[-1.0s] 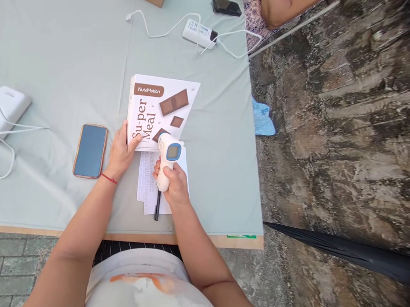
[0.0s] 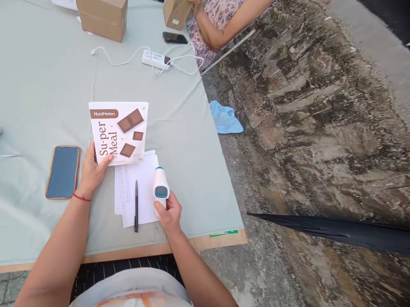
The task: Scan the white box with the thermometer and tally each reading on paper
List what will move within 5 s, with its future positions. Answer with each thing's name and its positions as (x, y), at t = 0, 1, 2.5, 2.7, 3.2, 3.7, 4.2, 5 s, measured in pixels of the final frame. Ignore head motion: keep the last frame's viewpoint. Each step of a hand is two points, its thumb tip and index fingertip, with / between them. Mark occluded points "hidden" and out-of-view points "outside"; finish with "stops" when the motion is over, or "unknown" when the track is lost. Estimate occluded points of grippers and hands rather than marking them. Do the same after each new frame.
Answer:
white NutriMotion Super Meal box: (119, 133) (129, 142) (136, 139) stops
black pen: (136, 206) (135, 210) (167, 222) (161, 223) (158, 223) (160, 222) stops
left hand: (112, 155)/(106, 142) (115, 162)/(107, 146) (126, 200)/(117, 179) (125, 201)/(117, 178) (126, 202)/(120, 177) stops
right hand: (153, 200)/(156, 189) (130, 206)/(125, 195) (143, 210)/(142, 208) (141, 211)/(138, 213) (139, 210)/(137, 215) (140, 210)/(138, 214) stops

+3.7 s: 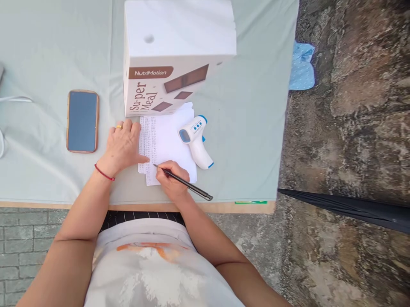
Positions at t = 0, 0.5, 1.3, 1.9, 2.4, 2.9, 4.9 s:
white NutriMotion Super Meal box: (172, 73) (172, 73) (172, 73) (172, 73) (172, 73) (161, 62) (157, 69)
white and blue infrared thermometer: (196, 140) (196, 140) (196, 140) (196, 140) (196, 140) (198, 128) (208, 141)
black pen: (183, 182) (183, 182) (184, 182) (187, 183) (162, 168) stops
left hand: (143, 161)/(138, 135) (143, 160)/(137, 135) (143, 160)/(139, 133) (143, 159)/(138, 134) (141, 122)/(116, 84) (133, 105)/(121, 78) (142, 118)/(126, 83)
right hand: (160, 169)/(158, 173) (161, 169)/(159, 174) (162, 169)/(160, 173) (165, 168)/(163, 172) (173, 159)/(158, 151) (187, 143)/(191, 133) (193, 155)/(193, 145)

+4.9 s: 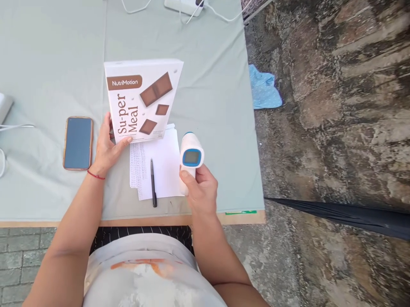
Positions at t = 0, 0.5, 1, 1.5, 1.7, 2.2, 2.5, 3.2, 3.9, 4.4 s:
white NutriMotion Super Meal box: (142, 101) (148, 108) (153, 106) stops
black pen: (153, 182) (153, 182) (162, 185) (181, 195) (177, 195) (176, 196) (176, 196) (177, 196) (178, 196) (181, 195)
left hand: (133, 139)/(119, 111) (130, 137)/(113, 116) (139, 176)/(128, 164) (141, 179)/(131, 162) stops
right hand: (179, 170)/(180, 161) (168, 171)/(175, 163) (161, 185)/(157, 173) (157, 185)/(155, 185) (155, 186)/(154, 188) (154, 186)/(153, 189) (154, 187)/(153, 189) (154, 186)/(154, 189) (156, 185)/(156, 188) (158, 185)/(157, 187)

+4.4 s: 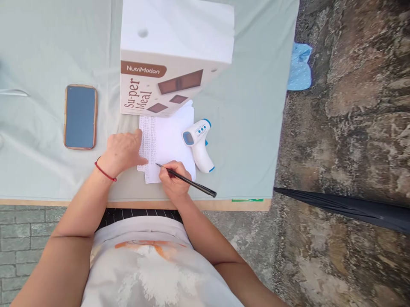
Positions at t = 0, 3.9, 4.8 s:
white NutriMotion Super Meal box: (168, 71) (162, 63) (179, 82)
white and blue infrared thermometer: (199, 143) (192, 137) (197, 143)
black pen: (186, 179) (160, 168) (175, 177)
left hand: (144, 161)/(134, 142) (138, 117)/(120, 79) (150, 155)/(127, 107)
right hand: (163, 168)/(163, 171) (183, 147)/(193, 138) (166, 172)/(168, 161)

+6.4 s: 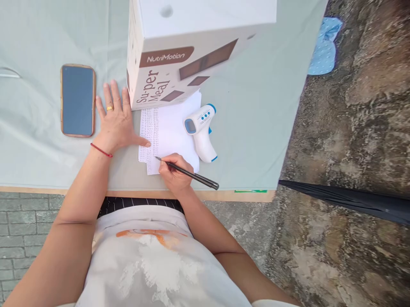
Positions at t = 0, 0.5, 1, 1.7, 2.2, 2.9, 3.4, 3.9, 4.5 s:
white NutriMotion Super Meal box: (187, 59) (187, 59) (187, 59) (187, 59) (181, 57) (171, 54) (168, 52) (163, 55) (143, 25)
white and blue infrared thermometer: (201, 130) (201, 130) (201, 130) (201, 130) (201, 130) (209, 115) (181, 123) (179, 126) (220, 123)
black pen: (187, 172) (187, 172) (189, 172) (191, 172) (172, 159) (166, 158) stops
right hand: (163, 162)/(161, 164) (164, 162)/(162, 163) (165, 162)/(163, 162) (168, 161)/(165, 163) (177, 151)/(168, 142) (200, 131)/(188, 129) (174, 134)/(169, 137) (175, 134)/(169, 131) (206, 131)/(199, 132)

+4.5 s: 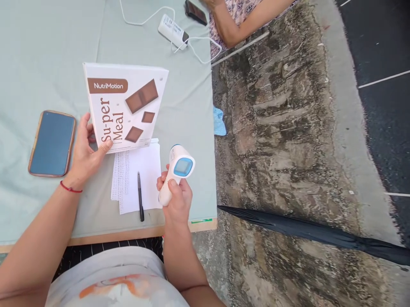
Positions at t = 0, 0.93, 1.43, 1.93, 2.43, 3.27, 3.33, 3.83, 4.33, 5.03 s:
white NutriMotion Super Meal box: (125, 107) (140, 120) (148, 124) stops
white and blue infrared thermometer: (177, 171) (163, 171) stops
black pen: (140, 196) (140, 196) (140, 196) (137, 199) (158, 217) (154, 217) (155, 217) (155, 217) (156, 217) (162, 213)
left hand: (115, 145)/(99, 113) (122, 150)/(106, 117) (112, 156)/(99, 163) (121, 188)/(121, 171) (122, 194)/(123, 170) stops

